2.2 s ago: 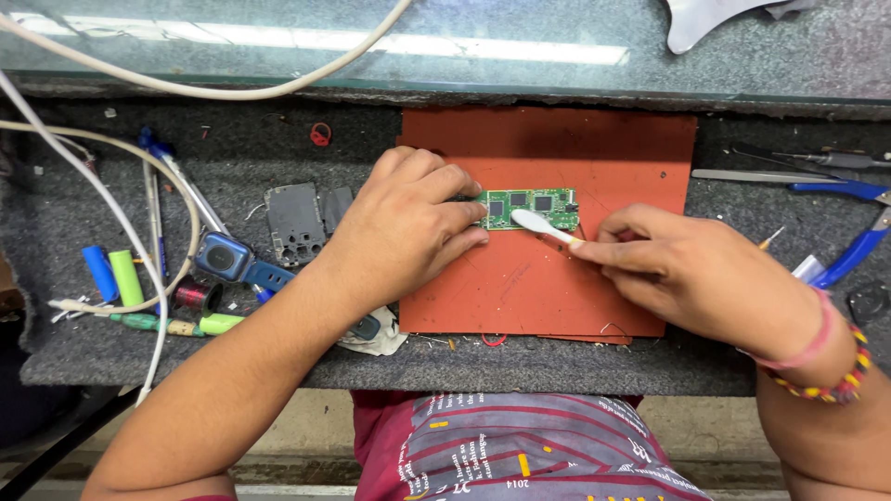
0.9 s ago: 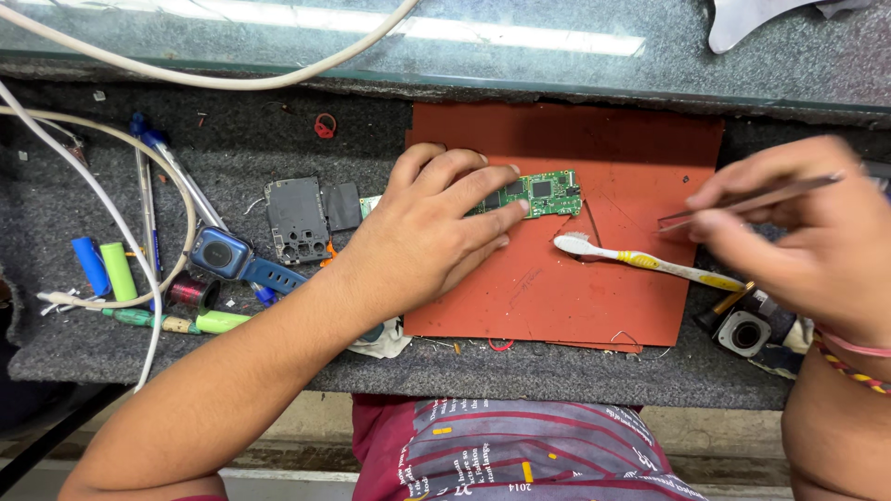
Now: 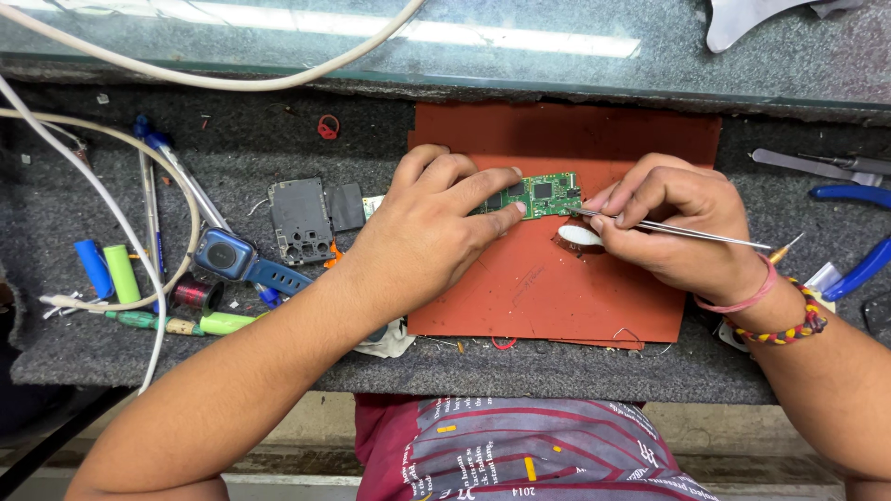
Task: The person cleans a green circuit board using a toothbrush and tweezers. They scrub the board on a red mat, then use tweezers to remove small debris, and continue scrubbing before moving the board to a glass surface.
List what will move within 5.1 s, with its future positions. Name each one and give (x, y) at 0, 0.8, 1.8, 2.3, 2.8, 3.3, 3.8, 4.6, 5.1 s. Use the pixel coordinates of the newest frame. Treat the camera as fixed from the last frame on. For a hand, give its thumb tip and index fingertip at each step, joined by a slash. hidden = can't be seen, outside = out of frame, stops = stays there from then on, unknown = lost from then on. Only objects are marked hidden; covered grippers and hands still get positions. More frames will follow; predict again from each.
white and yellow toothbrush: (600, 241) (600, 241) (600, 241) (600, 241) (600, 241) (600, 241) (600, 241) (600, 241) (645, 276)
silver metal tweezers: (671, 230) (670, 229) (676, 221) (678, 219) (677, 221) (662, 218) (661, 217) (676, 162) (611, 173)
left hand: (501, 233)/(519, 212) (499, 231)/(517, 210) (498, 230)/(517, 211) (496, 230)/(518, 210) (499, 230)/(519, 211) (500, 228)/(517, 211) (501, 229)/(518, 212) (480, 239)/(498, 192) (473, 238)/(468, 201)
right hand: (596, 221)/(629, 228) (593, 217)/(627, 228) (600, 216)/(633, 224) (600, 214)/(633, 223) (600, 220)/(636, 228) (591, 218)/(622, 225) (591, 215)/(620, 220) (645, 189)/(670, 205) (636, 284)/(624, 248)

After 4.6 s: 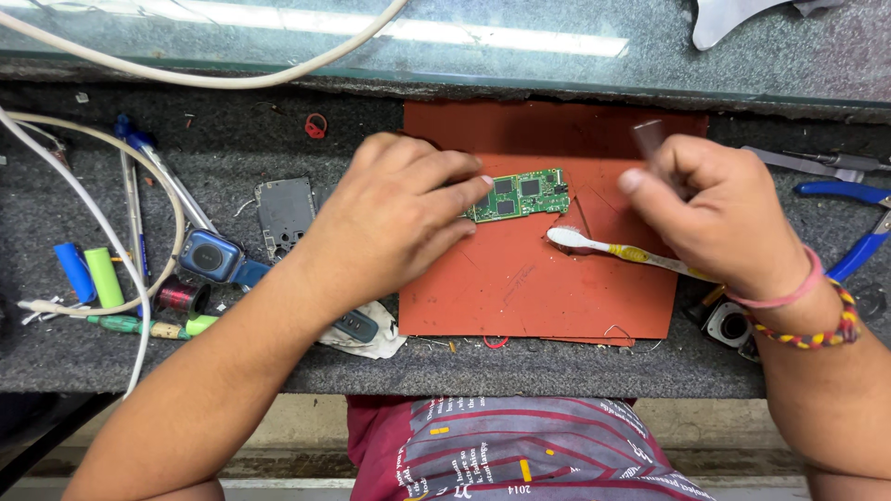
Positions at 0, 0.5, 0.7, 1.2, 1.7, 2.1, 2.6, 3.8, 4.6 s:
white and yellow toothbrush: (638, 255) (630, 262) (639, 250) (587, 206) (578, 208) (575, 227) (611, 185) (581, 212) (555, 330)
silver metal tweezers: (660, 156) (595, 166) (595, 166) (595, 166) (595, 166) (595, 166) (595, 166) (595, 166) (605, 187)
left hand: (468, 234)/(485, 186) (461, 233)/(456, 196) (467, 231)/(465, 198) (467, 234)/(467, 199) (466, 234)/(466, 199) (468, 234)/(467, 199) (456, 247)/(443, 198) (444, 252)/(423, 212) (482, 225)/(452, 211)
right hand: (631, 184)/(655, 199) (623, 278)/(611, 242) (620, 269)/(605, 245) (589, 221)/(564, 198) (579, 229)/(550, 202) (582, 239)/(543, 214) (605, 203)/(590, 171) (577, 233)/(555, 201) (615, 205)/(623, 170)

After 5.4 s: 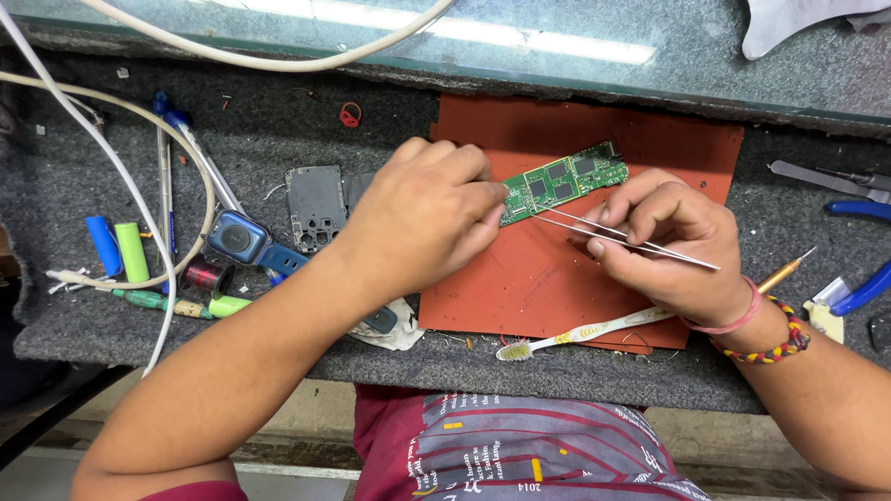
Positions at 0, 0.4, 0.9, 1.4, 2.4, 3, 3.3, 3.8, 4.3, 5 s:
green circuit board: (523, 195) (521, 195) (535, 190) (543, 186) (541, 187) (539, 190) (540, 189) (546, 186) (548, 188) (555, 188)
white and yellow toothbrush: (596, 330) (596, 330) (596, 330) (596, 330) (596, 330) (596, 330) (596, 330) (586, 330) (575, 268) (560, 267)
silver metal tweezers: (629, 241) (615, 245) (613, 259) (606, 274) (603, 272) (630, 269) (640, 251) (649, 240) stops
left hand: (497, 214)/(497, 201) (452, 256)/(467, 198) (485, 250)/(499, 191) (488, 286)/(508, 204) (457, 269)/(494, 213) (463, 279)/(499, 207) (461, 280)/(493, 204) (470, 276)/(488, 213) (471, 274)/(505, 185) (472, 271)/(514, 164)
right hand: (602, 246)/(636, 246) (593, 248)/(623, 252) (582, 263)/(608, 266) (569, 265)/(604, 276) (567, 268)/(601, 276) (597, 262)/(632, 272) (611, 248)/(632, 237) (608, 351)/(593, 327) (610, 315)/(578, 274) (592, 305)/(562, 266)

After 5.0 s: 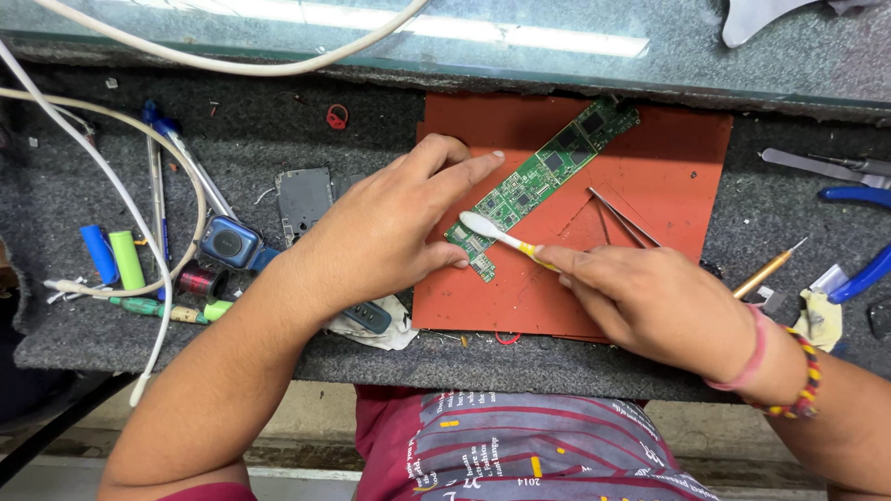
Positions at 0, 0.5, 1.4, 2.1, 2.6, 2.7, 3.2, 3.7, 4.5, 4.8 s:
white and yellow toothbrush: (546, 257) (562, 274) (562, 248) (557, 251) (581, 251) (556, 242) (577, 256) (561, 243) stops
left hand: (459, 264)/(496, 155) (462, 269)/(498, 157) (464, 268)/(501, 171) stops
right hand: (580, 295)/(549, 257) (601, 314)/(550, 270) (616, 293)/(569, 245) (603, 290)/(553, 241) (619, 286)/(571, 248) (604, 279)/(561, 238) (606, 293)/(561, 252) (598, 276)/(561, 239) (609, 276)/(572, 237) (610, 276)/(573, 240)

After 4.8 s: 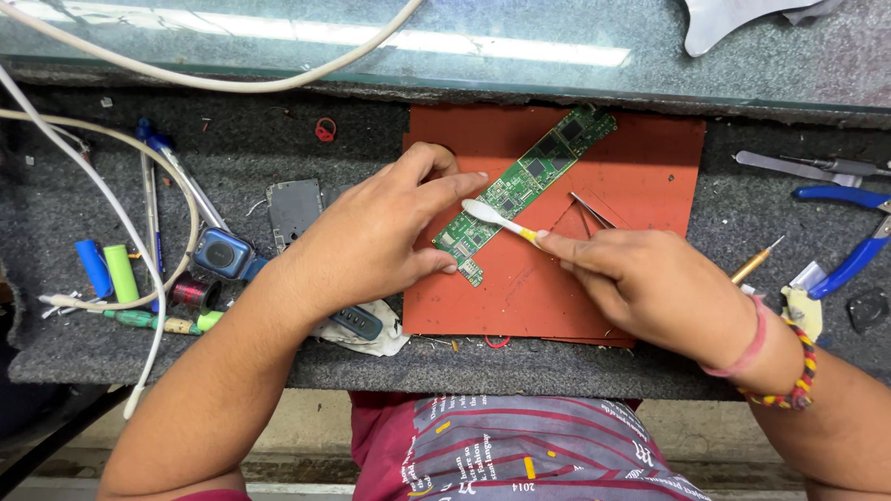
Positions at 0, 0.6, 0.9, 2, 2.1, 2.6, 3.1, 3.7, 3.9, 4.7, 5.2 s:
white and yellow toothbrush: (544, 241) (550, 243) (581, 251) (574, 252) (568, 251) (534, 259) (566, 230) (594, 175) stops
silver metal tweezers: (606, 223) (606, 223) (606, 223) (606, 223) (606, 223) (606, 223) (606, 223) (616, 237) (616, 238) (583, 278) (557, 269)
left hand: (446, 273)/(481, 178) (452, 273)/(483, 176) (453, 272)/(486, 177) (449, 271)/(483, 177) (449, 271)/(484, 179) (449, 270)/(483, 172) (448, 275)/(480, 182) (462, 271)/(480, 188) (461, 266)/(480, 189) (466, 265)/(480, 221) (464, 264)/(481, 221)
right hand: (593, 278)/(555, 243) (588, 276)/(549, 238) (610, 281)/(572, 246) (606, 282)/(558, 253) (590, 278)/(551, 247) (575, 293)/(531, 254) (605, 268)/(582, 238) (614, 274)/(632, 240) (621, 267)/(632, 239) (557, 281)/(577, 278) (534, 268)/(565, 274)

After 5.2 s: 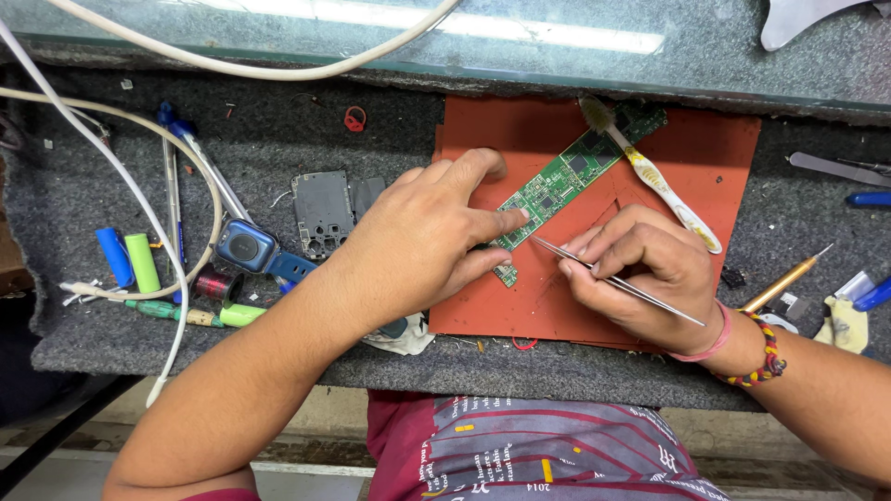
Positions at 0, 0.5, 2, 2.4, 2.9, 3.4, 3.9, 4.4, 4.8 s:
green circuit board: (561, 180) (562, 181) (562, 179) (562, 182) (564, 183) (561, 189) (558, 199) stops
white and yellow toothbrush: (649, 173) (649, 173) (649, 173) (649, 173) (687, 145) (730, 143) stops
silver metal tweezers: (618, 283) (611, 284) (617, 266) (651, 270) (726, 224) (692, 235) (685, 259) stops
left hand: (499, 264)/(519, 220) (500, 263)/(518, 220) (499, 264)/(517, 218) (517, 272)/(528, 225) (511, 272)/(519, 246) (517, 265)/(534, 224) (538, 287)/(562, 220) stops
right hand: (570, 269)/(606, 278) (564, 269)/(600, 280) (570, 245)/(601, 258) (596, 238)/(628, 257) (672, 182)/(704, 179) (628, 209)/(665, 214) (615, 228)/(649, 239) (613, 224)/(652, 240) (616, 214)/(652, 235)

